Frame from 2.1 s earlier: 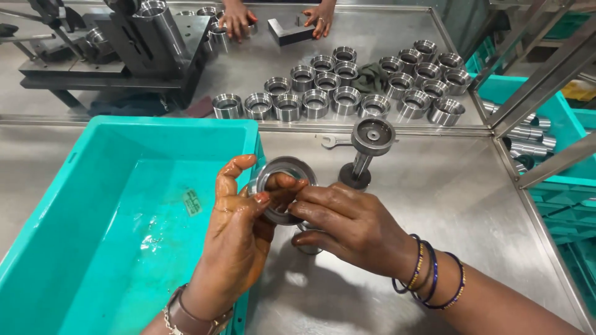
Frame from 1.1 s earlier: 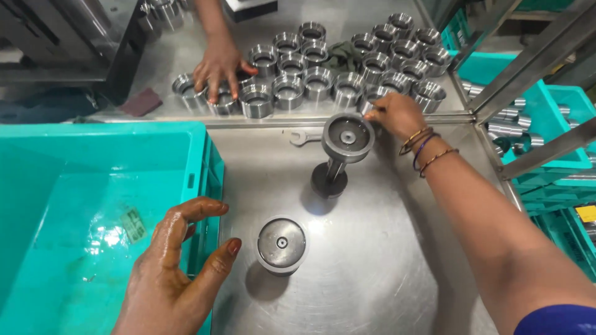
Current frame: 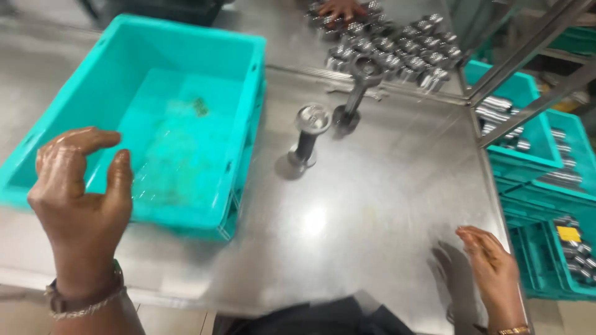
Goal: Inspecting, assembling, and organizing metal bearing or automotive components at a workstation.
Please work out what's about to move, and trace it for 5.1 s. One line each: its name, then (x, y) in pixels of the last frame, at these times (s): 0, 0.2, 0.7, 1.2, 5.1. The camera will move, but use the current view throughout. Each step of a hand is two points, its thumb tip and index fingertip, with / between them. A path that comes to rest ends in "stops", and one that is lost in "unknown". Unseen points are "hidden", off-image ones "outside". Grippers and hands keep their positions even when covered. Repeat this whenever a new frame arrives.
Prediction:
empty teal crate with a label scrap inside: (156, 126) (156, 126) (156, 126) (156, 126) outside
left hand: (127, 159)/(119, 152) (76, 241)/(64, 237) (87, 246)/(75, 241) (90, 259)/(78, 249) outside
right hand: (470, 237)/(460, 234) (427, 241)/(422, 233) (376, 294)/(383, 269) (370, 312)/(381, 281) outside

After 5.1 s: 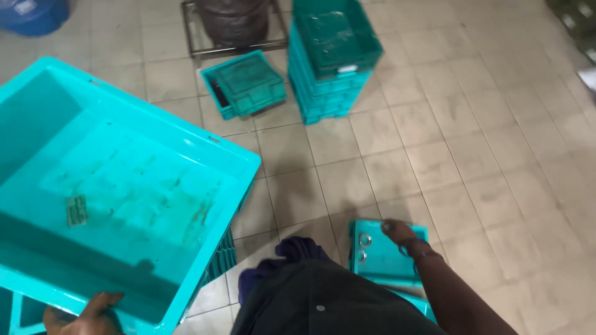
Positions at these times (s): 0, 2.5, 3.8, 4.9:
empty teal crate with a label scrap inside: (107, 200) hidden (237, 72) outside
worn empty teal crate: (250, 83) outside (360, 32) (307, 32)
right hand: (380, 227)/(382, 225) (402, 1)/outside (345, 86)/(348, 69) (354, 65)/(366, 60)

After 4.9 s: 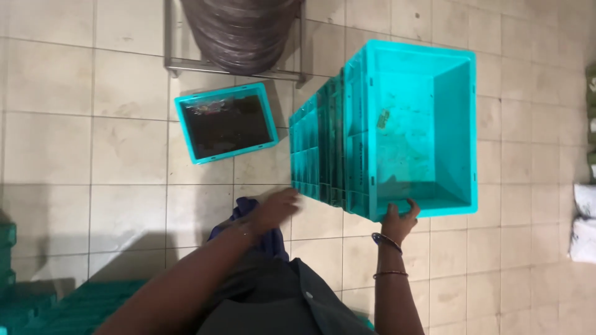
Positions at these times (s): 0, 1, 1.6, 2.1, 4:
left hand: (292, 210)/(296, 195) (131, 245)/(119, 238) outside outside outside

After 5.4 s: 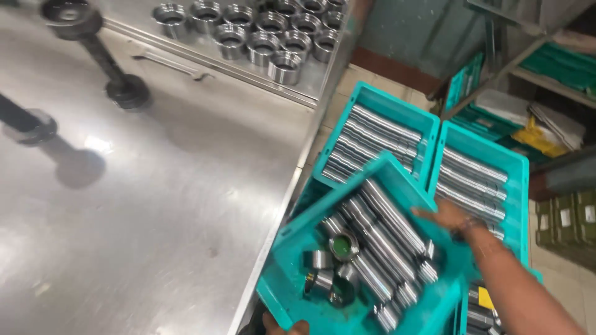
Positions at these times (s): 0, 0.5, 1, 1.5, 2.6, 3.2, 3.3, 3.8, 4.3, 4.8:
teal crate of loose steel rings: (361, 256) (430, 291) (352, 282) (130, 272) outside outside stops
left hand: (305, 302)/(286, 285) (345, 316)/(326, 292) (168, 302)/(173, 276) outside outside outside outside outside outside outside

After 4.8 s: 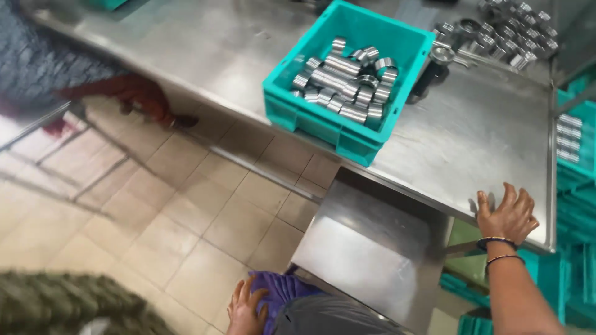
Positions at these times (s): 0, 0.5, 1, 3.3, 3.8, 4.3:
teal crate of loose steel rings: (346, 82) (346, 82) (358, 82) hidden (318, 91) (316, 108)
left hand: (263, 302)/(263, 287) (269, 117)/(268, 100) (289, 93)/(315, 62) unknown
right hand: (479, 195)/(505, 189) (480, 187)/(508, 182) (469, 189)/(508, 189) (553, 223)/(560, 228) (570, 229)/(576, 225) (549, 273)/(556, 270)

